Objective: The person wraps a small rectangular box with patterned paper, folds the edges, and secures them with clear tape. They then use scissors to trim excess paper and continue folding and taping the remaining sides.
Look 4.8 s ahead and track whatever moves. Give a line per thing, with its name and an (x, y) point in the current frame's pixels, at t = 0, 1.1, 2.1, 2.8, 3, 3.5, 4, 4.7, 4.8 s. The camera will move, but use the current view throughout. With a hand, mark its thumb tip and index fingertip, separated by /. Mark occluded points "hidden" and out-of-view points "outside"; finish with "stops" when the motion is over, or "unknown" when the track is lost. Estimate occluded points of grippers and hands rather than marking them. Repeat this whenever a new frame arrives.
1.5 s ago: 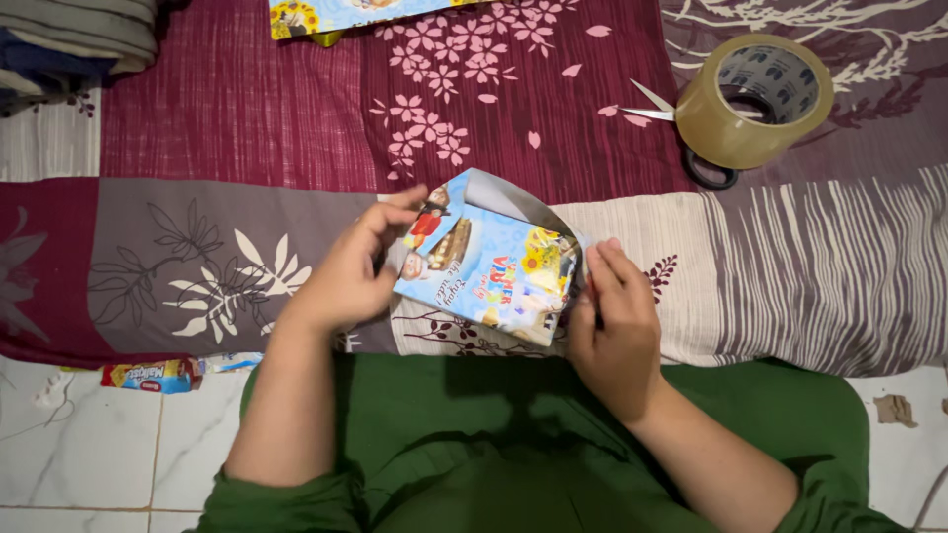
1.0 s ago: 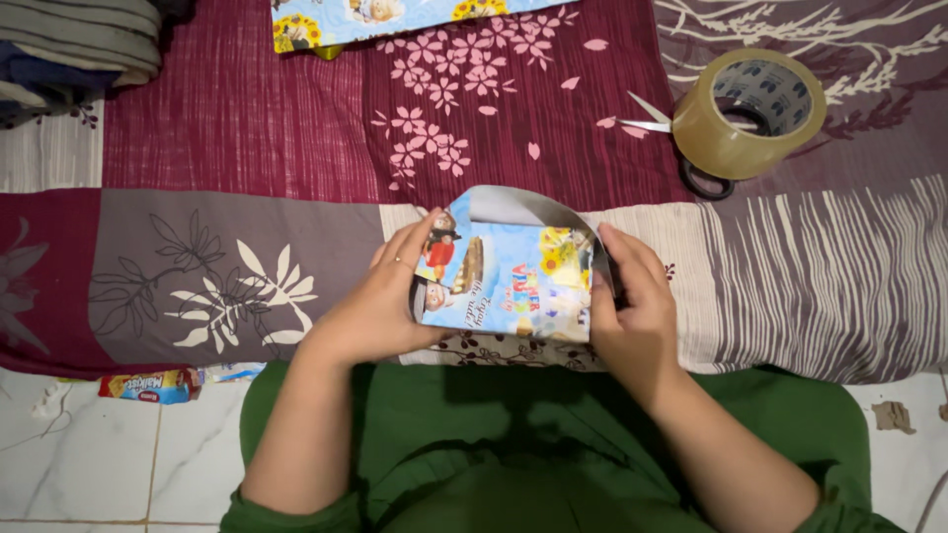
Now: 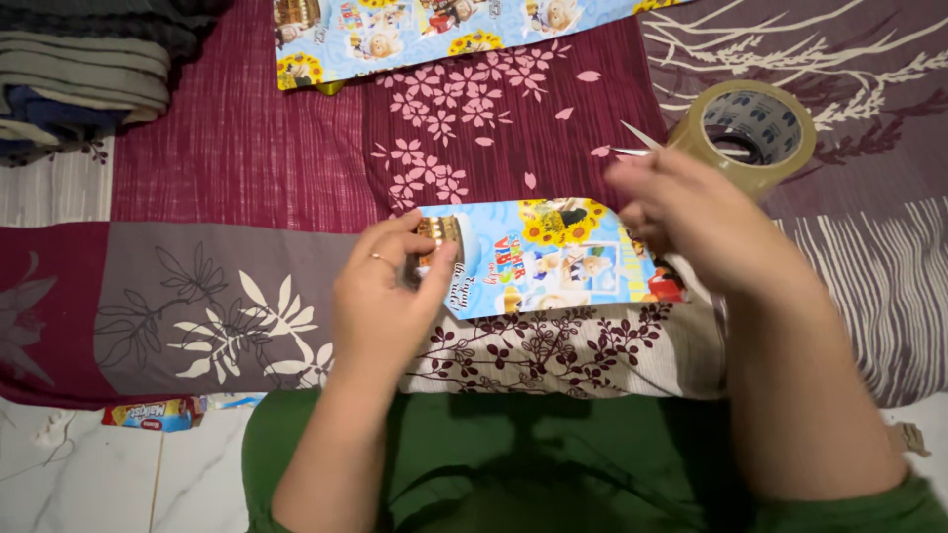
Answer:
small box wrapped in blue patterned paper: (533, 258) (527, 237) (524, 242) (519, 238) (524, 219) (526, 206) (523, 192) stops
left hand: (446, 255)/(428, 250) (438, 214)/(422, 189) (422, 211)/(411, 195) (426, 213)/(426, 200) (428, 200)/(438, 184) (414, 215)/(415, 197) (486, 239)/(417, 181) (496, 230)/(420, 192) (494, 232)/(422, 191)
right hand: (612, 163)/(605, 174) (612, 197)/(600, 183) (617, 221)/(602, 224) (606, 230)/(603, 222) (613, 204)/(628, 188) (640, 250)/(625, 201) (605, 239)/(608, 178) (593, 249)/(611, 197) (598, 249)/(614, 199)

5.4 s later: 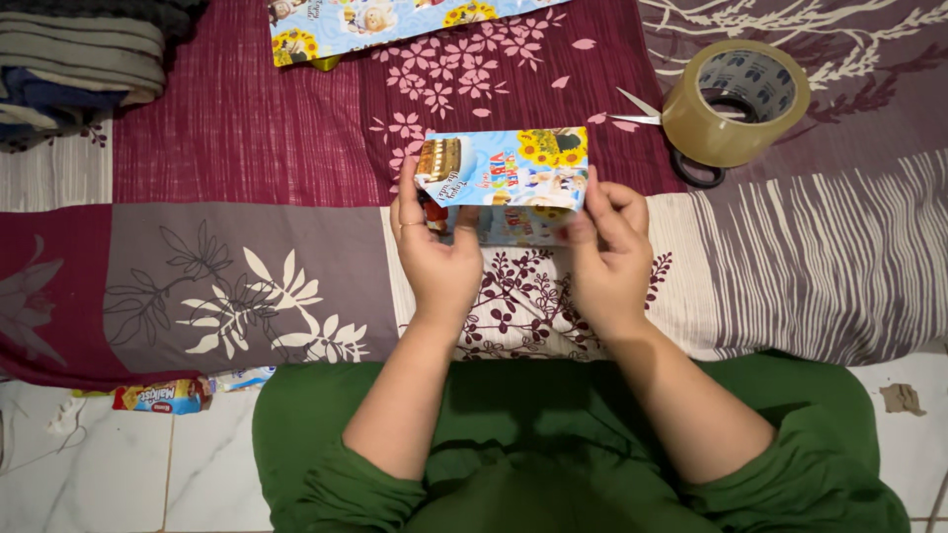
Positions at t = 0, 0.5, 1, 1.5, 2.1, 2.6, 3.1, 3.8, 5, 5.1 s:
small box wrapped in blue patterned paper: (504, 184) (498, 193) (505, 188) (511, 189) (511, 190) (531, 212) (555, 195) (557, 191) stops
left hand: (475, 201)/(412, 157) (459, 196)/(420, 143) (528, 223)/(396, 157) (556, 251)/(398, 176) (554, 237)/(406, 178) (568, 308)/(449, 250) (543, 273)/(476, 236) (546, 271)/(487, 238) (517, 264)/(500, 213) (514, 265)/(501, 212)
right hand: (575, 215)/(582, 177) (566, 219)/(585, 153) (570, 222)/(587, 210) (573, 220)/(600, 132) (599, 213)/(611, 165) (634, 207)/(630, 193) (633, 180)/(646, 140) (633, 185)/(641, 169) (627, 121)/(637, 86) (622, 140)/(637, 69)

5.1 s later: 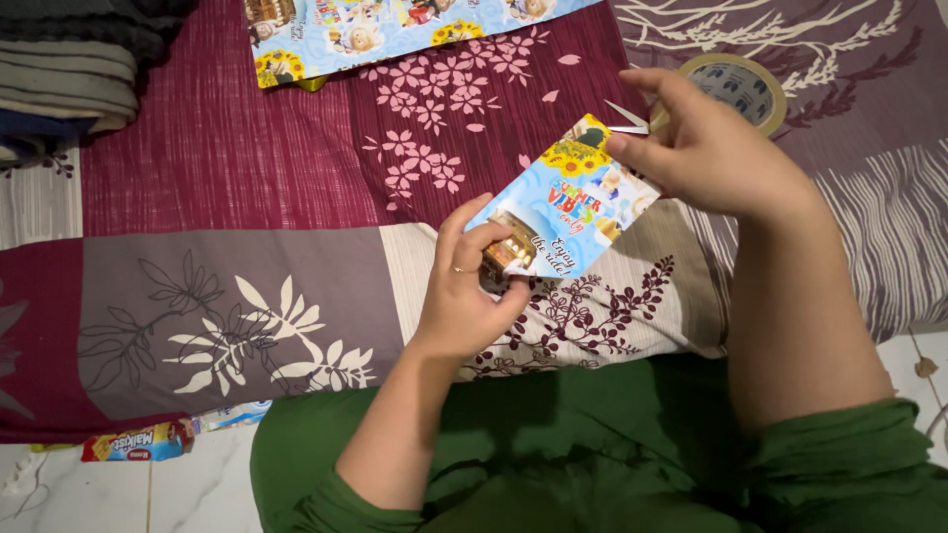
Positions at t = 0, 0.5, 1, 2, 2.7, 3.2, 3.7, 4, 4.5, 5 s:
small box wrapped in blue patterned paper: (563, 201) (520, 241) (536, 252) (534, 259) (526, 277) (533, 272) (536, 269) (520, 264) (497, 246) (465, 242)
left hand: (518, 278)/(504, 226) (447, 292)/(463, 230) (531, 242)/(554, 197) (580, 266)/(617, 221) (594, 248)/(594, 242) (595, 244)/(594, 243) (591, 242)/(590, 238) (574, 228)/(575, 229) (482, 204)/(498, 202) (441, 193)/(459, 188)
right hand: (616, 153)/(625, 85) (608, 230)/(603, 199) (615, 237)/(604, 195) (595, 235)/(580, 234) (579, 264)/(576, 258) (599, 306)/(597, 272) (587, 294)/(605, 251) (579, 272)/(589, 244) (518, 248)/(511, 229) (485, 255)/(480, 221)

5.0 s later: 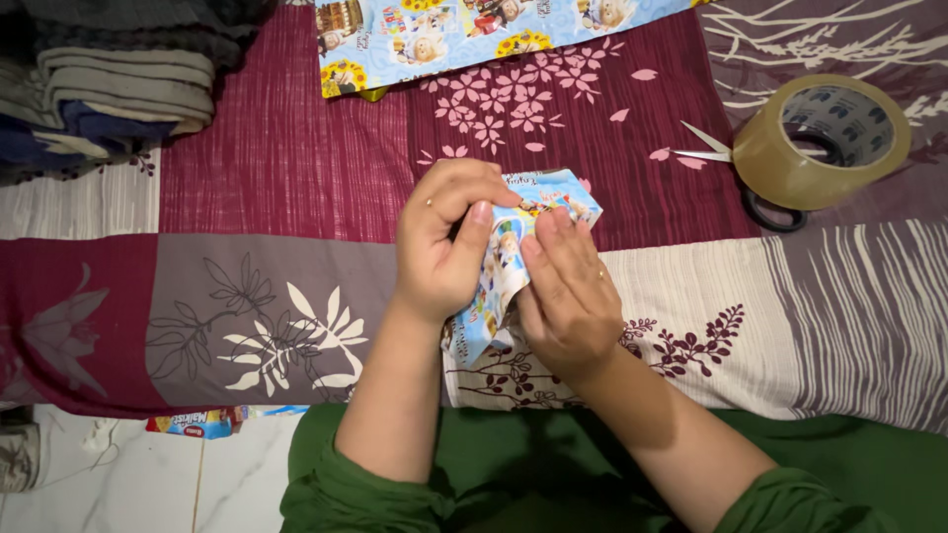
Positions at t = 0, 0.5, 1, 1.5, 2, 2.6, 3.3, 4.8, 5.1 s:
small box wrapped in blue patterned paper: (511, 256) (518, 249) (577, 273) (603, 284) (597, 269) (587, 266) (584, 263) (580, 256) (574, 255)
left hand: (488, 205)/(508, 200) (501, 187)/(515, 184) (598, 216)/(600, 211) (665, 213)/(655, 212) (657, 192)/(646, 195) (652, 192)/(643, 191) (650, 189)/(641, 190) (641, 186)/(650, 190) (641, 187)/(648, 192)
right hand: (533, 268)/(528, 235) (548, 258)/(540, 220) (600, 257)/(634, 220) (672, 243)/(672, 243) (675, 201)/(658, 233) (648, 224)/(632, 237) (646, 223)/(628, 231) (627, 255)/(649, 207) (624, 263)/(635, 217)

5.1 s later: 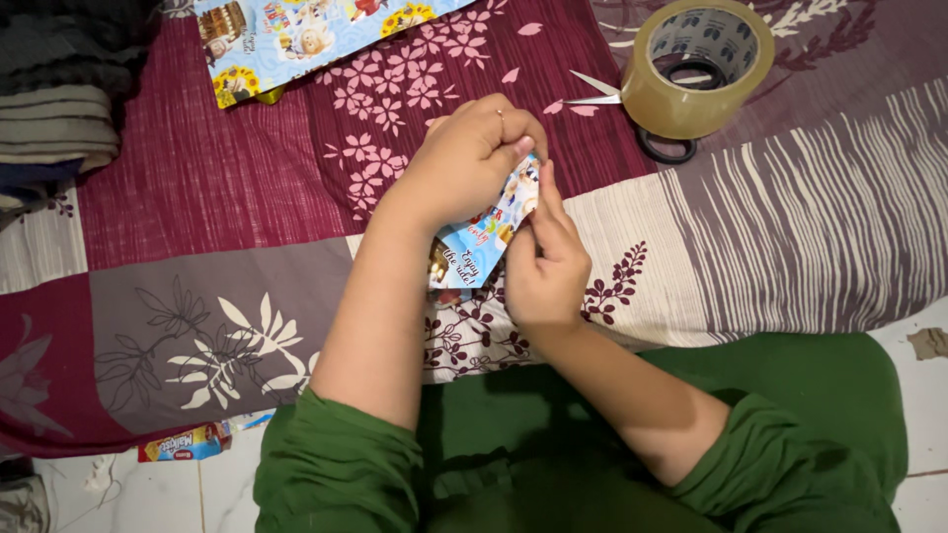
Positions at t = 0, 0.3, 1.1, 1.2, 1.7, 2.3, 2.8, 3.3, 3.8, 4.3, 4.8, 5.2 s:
small box wrapped in blue patterned paper: (478, 225) (478, 227) (492, 229) (501, 239) (514, 245) (502, 245) (498, 238) (447, 207) (462, 230) (462, 245) stops
left hand: (528, 145)/(539, 149) (536, 159)/(543, 159) (531, 132)/(546, 133) (543, 145)/(552, 141) (556, 153)/(561, 146) (552, 172)/(558, 170) (545, 175)/(549, 173) (473, 122)/(479, 121) (403, 146)/(414, 134) (425, 162)/(431, 166) (439, 166)/(441, 154) (440, 167)/(426, 129)
right hand: (531, 225)/(533, 177) (539, 219)/(545, 166) (582, 156)/(553, 172) (565, 163)/(549, 186) (566, 180)/(568, 192) (563, 199)/(554, 201) (549, 208)/(550, 209) (491, 143)/(496, 134) (454, 151)/(442, 132) (454, 191)/(436, 168) (464, 196)/(451, 185) (489, 170)/(461, 145)

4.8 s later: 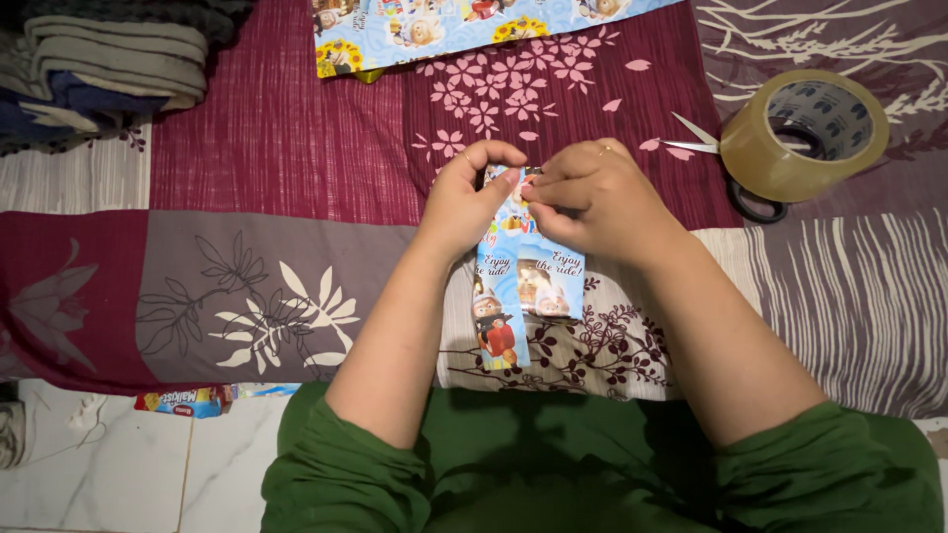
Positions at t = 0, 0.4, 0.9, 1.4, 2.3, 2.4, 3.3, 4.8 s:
small box wrapped in blue patterned paper: (529, 258) (529, 261) (532, 265) (531, 262) (536, 263) (536, 264) (563, 259) (574, 256)
left hand: (514, 177)/(519, 167) (515, 179)/(509, 141) (519, 178)/(528, 175) (510, 184)/(512, 178) (527, 192)/(524, 182) (530, 187)/(526, 170) (488, 246)/(481, 239) (499, 293)/(507, 272)
right hand: (543, 212)/(533, 198) (572, 192)/(550, 162) (565, 194)/(545, 176) (548, 210)/(547, 198) (545, 215)/(544, 204) (544, 215)/(543, 201) (617, 333)/(664, 289) (611, 329)/(611, 327)

